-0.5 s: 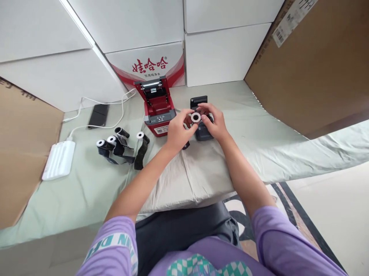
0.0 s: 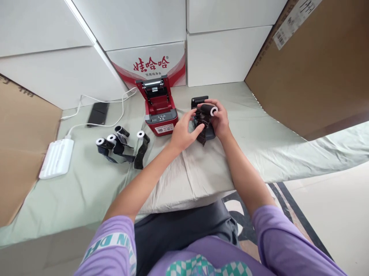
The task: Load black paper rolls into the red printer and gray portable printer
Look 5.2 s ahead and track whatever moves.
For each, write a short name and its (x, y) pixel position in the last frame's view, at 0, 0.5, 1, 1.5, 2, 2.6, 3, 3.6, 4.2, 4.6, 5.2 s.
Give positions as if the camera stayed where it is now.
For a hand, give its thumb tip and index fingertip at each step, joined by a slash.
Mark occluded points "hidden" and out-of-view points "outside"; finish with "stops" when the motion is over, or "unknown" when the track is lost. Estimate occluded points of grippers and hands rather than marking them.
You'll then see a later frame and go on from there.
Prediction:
gray portable printer: (206, 129) (206, 129) (206, 129) (206, 129) (206, 129) (206, 129) (206, 129) (206, 129) (202, 122) (203, 123) (204, 125)
black paper roll: (209, 110) (212, 109) (206, 114) (206, 115) (205, 116) (201, 108) (205, 108) (202, 116) (203, 120) hidden hidden
left hand: (203, 125)/(198, 111) (200, 129)/(196, 122) (207, 137)/(204, 134) (205, 140)/(207, 143) (205, 141)/(206, 143) (202, 137)/(205, 138) (198, 128)/(187, 113) (202, 136)/(205, 127) (205, 140)/(210, 136) (208, 147)/(215, 143) (204, 141)/(209, 133)
right hand: (214, 109)/(205, 103) (217, 104)/(208, 101) (204, 108)/(206, 110) (206, 116)/(204, 109) (200, 122)/(202, 116) (202, 113)/(202, 105) (207, 110)/(204, 102) (206, 119)/(200, 112) (207, 108)/(207, 102) unknown

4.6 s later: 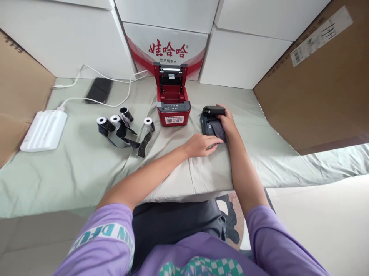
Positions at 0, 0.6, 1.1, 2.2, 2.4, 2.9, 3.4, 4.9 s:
white roll with black paper tail: (148, 126) (148, 126) (148, 126) (148, 126) (145, 128) (146, 90) (154, 88) (176, 93)
left hand: (215, 146)/(222, 143) (212, 139)/(217, 133) (201, 130)/(208, 119) (153, 120)/(146, 117) (155, 126)/(151, 123) (145, 92)/(144, 92) (161, 95)/(159, 86) (177, 100)/(174, 95)

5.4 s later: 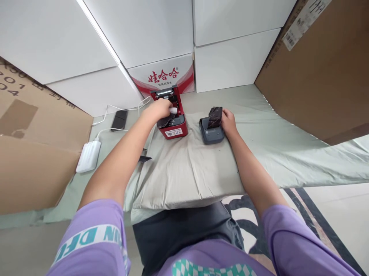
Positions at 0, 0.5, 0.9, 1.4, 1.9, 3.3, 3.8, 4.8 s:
left hand: (169, 115)/(173, 111) (169, 115)/(173, 111) (169, 118)/(175, 116) (170, 90)/(173, 89) (171, 103)/(171, 113) (170, 113)/(170, 118) (163, 114)/(169, 114) (163, 116)/(165, 117)
right hand: (218, 109)/(217, 114) (218, 110)/(217, 115) (218, 109)/(217, 115) (219, 109)/(217, 115) (218, 109)/(218, 115) (176, 121)/(181, 107) (166, 130)/(180, 108) (166, 129)/(179, 109)

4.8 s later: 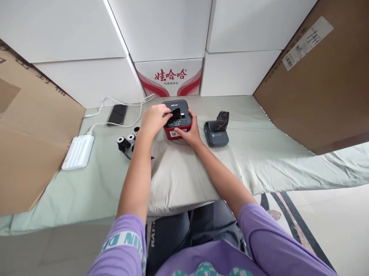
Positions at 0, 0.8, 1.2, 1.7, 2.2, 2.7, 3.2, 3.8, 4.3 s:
white roll with black paper tail: (176, 116) (176, 116) (176, 116) (175, 115) (175, 115) (173, 103) (146, 125) (153, 128) (153, 128)
black paper roll with dark core: (137, 131) (137, 131) (137, 131) (137, 131) (137, 131) (137, 131) (137, 131) (137, 131) (132, 98)
left hand: (172, 115)/(173, 117) (166, 126)/(158, 126) (161, 108)/(159, 115) (171, 114)/(173, 114) (171, 119)/(175, 115) (169, 110)/(173, 103) (150, 129)/(152, 123) (143, 131)/(142, 125) (134, 106)/(133, 97)

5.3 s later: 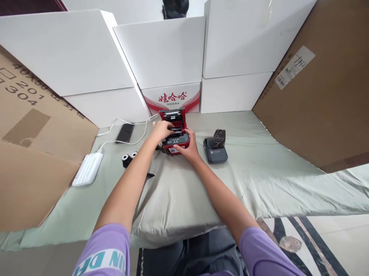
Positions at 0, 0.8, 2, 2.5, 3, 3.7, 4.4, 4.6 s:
left hand: (174, 132)/(175, 128) (173, 117)/(175, 114) (173, 137)/(177, 133) (175, 136)/(178, 134) (192, 144)/(195, 146) (202, 156)/(204, 147) stops
right hand: (174, 146)/(184, 130) (173, 146)/(184, 130) (174, 146)/(187, 128) (174, 146)/(184, 131) (199, 131)/(195, 125) (231, 129)/(225, 128) stops

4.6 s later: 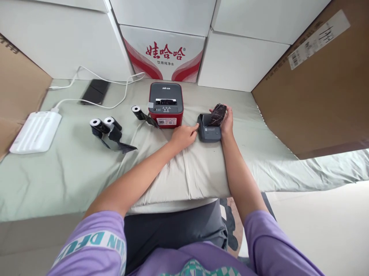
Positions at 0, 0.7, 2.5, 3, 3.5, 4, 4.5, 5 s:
left hand: (193, 132)/(198, 125) (193, 132)/(199, 122) (193, 131)/(197, 124) (192, 130)/(198, 123) (193, 130)/(202, 118) (195, 130)/(199, 112) (195, 130)/(199, 113) (195, 131)/(202, 115)

